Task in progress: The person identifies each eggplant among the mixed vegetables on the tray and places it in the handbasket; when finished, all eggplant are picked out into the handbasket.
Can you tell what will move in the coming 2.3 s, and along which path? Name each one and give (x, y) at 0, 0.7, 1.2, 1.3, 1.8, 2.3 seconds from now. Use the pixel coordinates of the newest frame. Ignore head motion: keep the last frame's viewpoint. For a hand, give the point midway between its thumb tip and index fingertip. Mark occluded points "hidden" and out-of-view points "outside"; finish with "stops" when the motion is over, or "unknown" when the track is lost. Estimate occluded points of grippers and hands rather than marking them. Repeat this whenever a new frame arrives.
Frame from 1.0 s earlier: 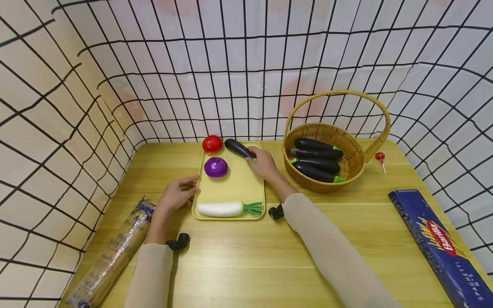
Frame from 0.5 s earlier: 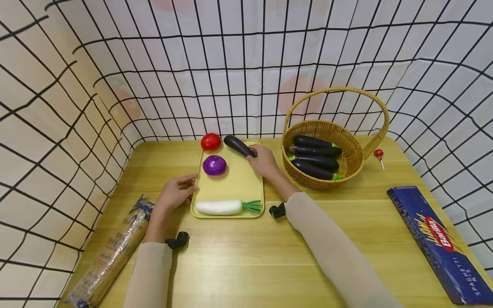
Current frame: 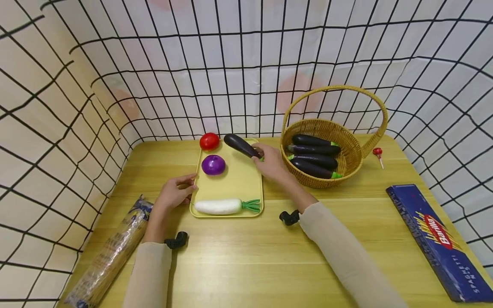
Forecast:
dark purple eggplant: (241, 146) (275, 147) (302, 149) stops
right hand: (255, 151) (289, 151) (317, 153) (320, 154) (322, 153) (319, 149)

